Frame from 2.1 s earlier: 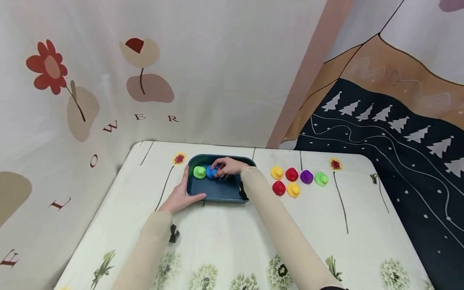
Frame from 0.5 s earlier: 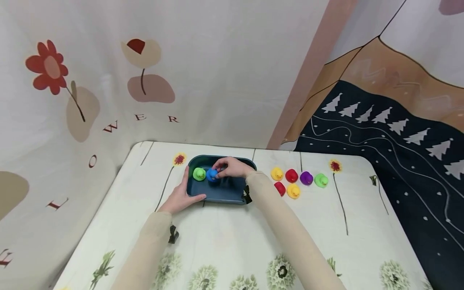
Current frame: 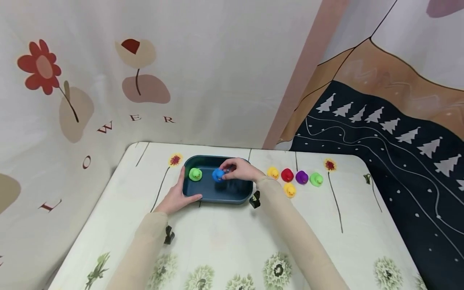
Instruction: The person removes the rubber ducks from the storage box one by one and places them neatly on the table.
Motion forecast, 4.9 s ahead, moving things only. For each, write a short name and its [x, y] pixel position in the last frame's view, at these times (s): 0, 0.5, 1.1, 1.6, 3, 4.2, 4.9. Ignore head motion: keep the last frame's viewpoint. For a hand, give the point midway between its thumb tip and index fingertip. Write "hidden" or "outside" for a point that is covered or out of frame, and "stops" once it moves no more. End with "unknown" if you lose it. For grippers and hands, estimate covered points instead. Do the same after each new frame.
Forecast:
blue rubber duck: [218, 175] [231, 174] [253, 179] [274, 180] [304, 191] stops
right hand: [214, 175] [228, 174] [250, 180] [272, 180] [302, 190] [302, 193] [302, 180]

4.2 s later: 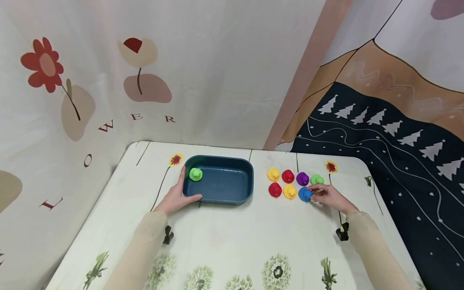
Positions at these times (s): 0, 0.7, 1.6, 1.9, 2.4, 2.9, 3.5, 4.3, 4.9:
right hand: [303, 194] [302, 182] [270, 177] [255, 177] [235, 175] [215, 176] [195, 179] [186, 176] [187, 177]

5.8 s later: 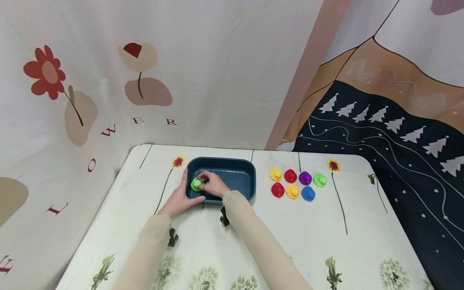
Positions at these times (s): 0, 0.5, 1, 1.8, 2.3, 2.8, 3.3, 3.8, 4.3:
green rubber duck: [196, 184] [197, 185] [206, 185] [220, 182] [232, 180] [244, 181] [256, 184] [276, 182] [300, 185]
right hand: [190, 184] [191, 183] [201, 185] [216, 181] [228, 180] [240, 181] [253, 183] [274, 182] [298, 184]

